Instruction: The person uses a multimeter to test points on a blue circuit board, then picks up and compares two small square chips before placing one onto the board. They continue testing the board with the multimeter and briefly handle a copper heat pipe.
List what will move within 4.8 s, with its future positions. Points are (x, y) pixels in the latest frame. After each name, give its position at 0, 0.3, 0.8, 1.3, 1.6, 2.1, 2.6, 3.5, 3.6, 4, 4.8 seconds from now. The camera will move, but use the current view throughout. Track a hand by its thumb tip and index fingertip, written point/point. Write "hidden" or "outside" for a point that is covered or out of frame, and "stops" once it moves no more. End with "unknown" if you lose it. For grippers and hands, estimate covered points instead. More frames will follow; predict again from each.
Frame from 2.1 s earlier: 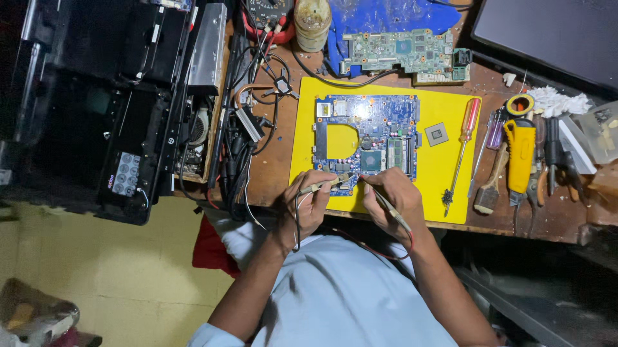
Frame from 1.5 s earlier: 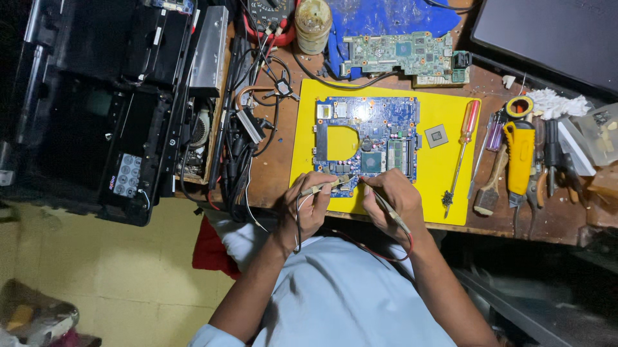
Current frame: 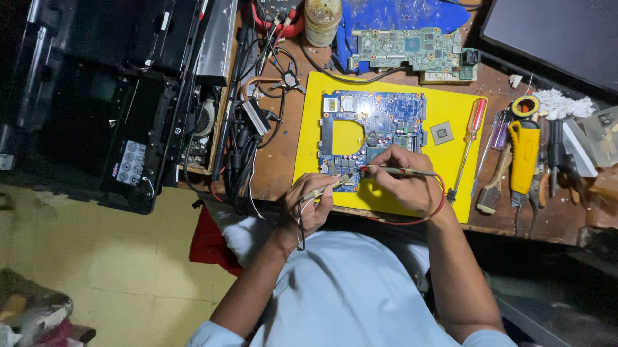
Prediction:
multimeter probe with black and white lead: (323, 190) (323, 189) (325, 189) (325, 188) (324, 188) (324, 188) (325, 188) (320, 182) (313, 176) (325, 166) (327, 181)
red-tipped multimeter probe with red lead: (397, 171) (398, 169) (395, 168) (394, 167) (393, 167) (394, 167) (395, 168) (405, 170) (411, 175) (405, 185) (407, 173)
left hand: (329, 186)/(336, 183) (330, 184)/(337, 181) (330, 184)/(339, 180) (330, 184)/(337, 180) (331, 183)/(337, 179) (330, 183)/(337, 179) (331, 184)/(338, 179) (332, 179)/(331, 177) (328, 174)/(325, 170) (337, 164)/(336, 162) (343, 176)/(343, 176)
right hand: (374, 169)/(373, 165) (374, 167)/(373, 163) (369, 167)/(371, 167) (368, 166)/(371, 168) (366, 167)/(371, 167) (368, 166)/(372, 167) (369, 167)/(373, 167) (375, 168)/(377, 165) (386, 164)/(387, 156) (389, 173)/(386, 166) (393, 162)/(385, 171)

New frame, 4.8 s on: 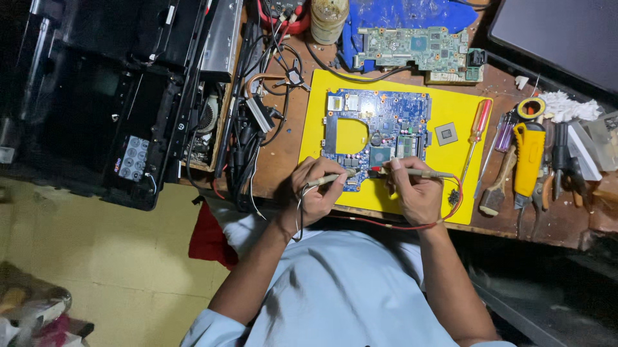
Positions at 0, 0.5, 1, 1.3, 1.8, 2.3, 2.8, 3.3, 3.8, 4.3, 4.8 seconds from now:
multimeter probe with black and white lead: (328, 178) (328, 178) (329, 179) (329, 180) (324, 164) (335, 154) (335, 150) (335, 150) (336, 149) (322, 168) (322, 177)
red-tipped multimeter probe with red lead: (409, 172) (403, 174) (402, 174) (401, 176) (398, 188) (394, 198) stops
left hand: (345, 173)/(345, 173) (340, 175)/(337, 177) (341, 175)/(338, 179) (343, 175)/(339, 179) (335, 159)/(332, 168) (342, 147)/(338, 156) (343, 147)/(339, 153) (344, 147)/(340, 153) (344, 146)/(340, 153) (334, 160)/(332, 167) (334, 172)/(334, 175)
right hand: (395, 160)/(388, 169) (386, 164)/(382, 177) (382, 165)/(379, 179) (381, 165)/(378, 179) (380, 176)/(372, 183) (372, 185)/(367, 185) (369, 187)/(364, 183) (372, 186)/(367, 183) stops

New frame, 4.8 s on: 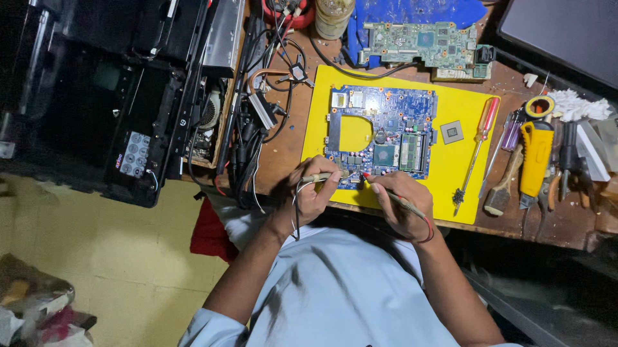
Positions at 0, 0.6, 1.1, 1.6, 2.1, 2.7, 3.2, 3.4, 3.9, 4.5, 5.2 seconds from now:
right hand: (376, 182)/(368, 183) (370, 185)/(364, 182) (370, 181)/(366, 172) (370, 168)/(372, 178) stops

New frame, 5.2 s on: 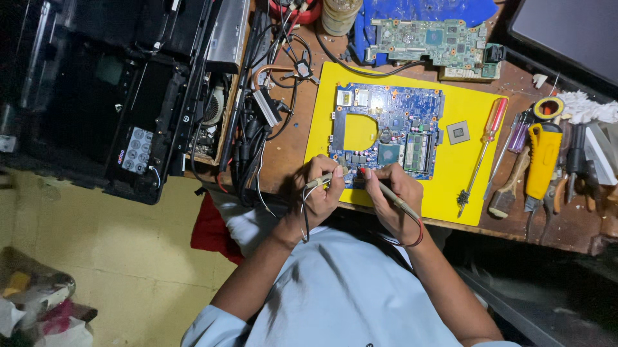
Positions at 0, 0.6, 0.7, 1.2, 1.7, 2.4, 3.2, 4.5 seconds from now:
multimeter probe with black and white lead: (325, 178) (326, 178) (326, 178) (325, 178) (326, 177) (321, 161) stops
red-tipped multimeter probe with red lead: (390, 194) (390, 194) (390, 195) (383, 196) (385, 197) (368, 212) (360, 208) (384, 198)
left hand: (337, 166)/(334, 176) (337, 166)/(333, 176) (337, 165)/(332, 175) (337, 165)/(333, 176) (337, 165)/(333, 175) (334, 152)/(328, 163) stops
right hand: (371, 169)/(374, 180) (372, 169)/(374, 180) (372, 169)/(375, 180) (364, 176)/(367, 182) (364, 175)/(369, 179) (358, 187)/(361, 188) (354, 189)/(359, 192) (369, 178)/(376, 181)

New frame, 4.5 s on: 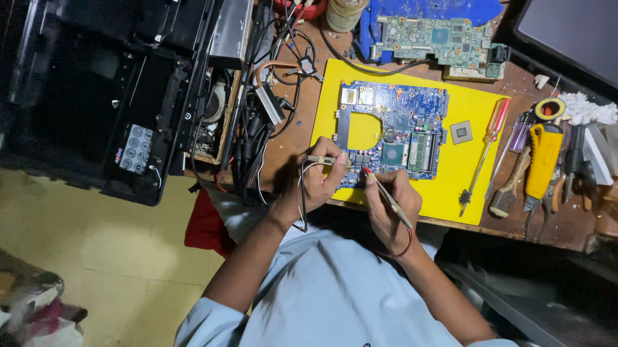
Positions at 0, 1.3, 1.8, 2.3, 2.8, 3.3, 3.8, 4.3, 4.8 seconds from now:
red-tipped multimeter probe with red lead: (388, 198) (389, 196) (389, 196) (390, 195) (405, 196) stops
right hand: (374, 177)/(380, 180) (376, 175)/(379, 180) (376, 177)/(379, 180) (374, 177)/(378, 181) (392, 175)/(396, 179) stops

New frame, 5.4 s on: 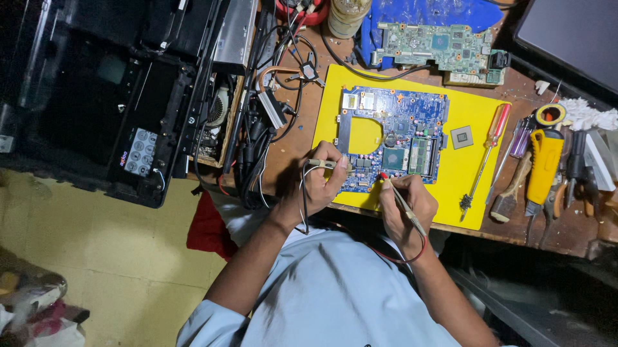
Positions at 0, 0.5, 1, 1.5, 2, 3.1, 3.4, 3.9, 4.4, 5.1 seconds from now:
multimeter probe with black and white lead: (329, 164) (330, 164) (330, 164) (330, 164) (330, 163) (311, 176) (318, 192) (319, 198) stops
red-tipped multimeter probe with red lead: (403, 202) (403, 203) (403, 203) (390, 203) (390, 202) (423, 200) (397, 204) (398, 189) (399, 182) (390, 170)
left hand: (343, 159)/(336, 168) (343, 158)/(337, 168) (343, 158)/(336, 167) (343, 156)/(338, 167) (344, 156)/(337, 167) (325, 166)/(324, 173) (335, 181)/(331, 188) (338, 188)/(335, 191) stops
right hand: (391, 182)/(393, 187) (390, 183)/(392, 186) (390, 182)/(393, 186) (373, 183)/(375, 186) (371, 183)/(374, 188) (403, 180)/(407, 183) (377, 186)/(380, 187) (372, 177)/(373, 178) (367, 173)/(371, 178) (365, 171)/(371, 177)

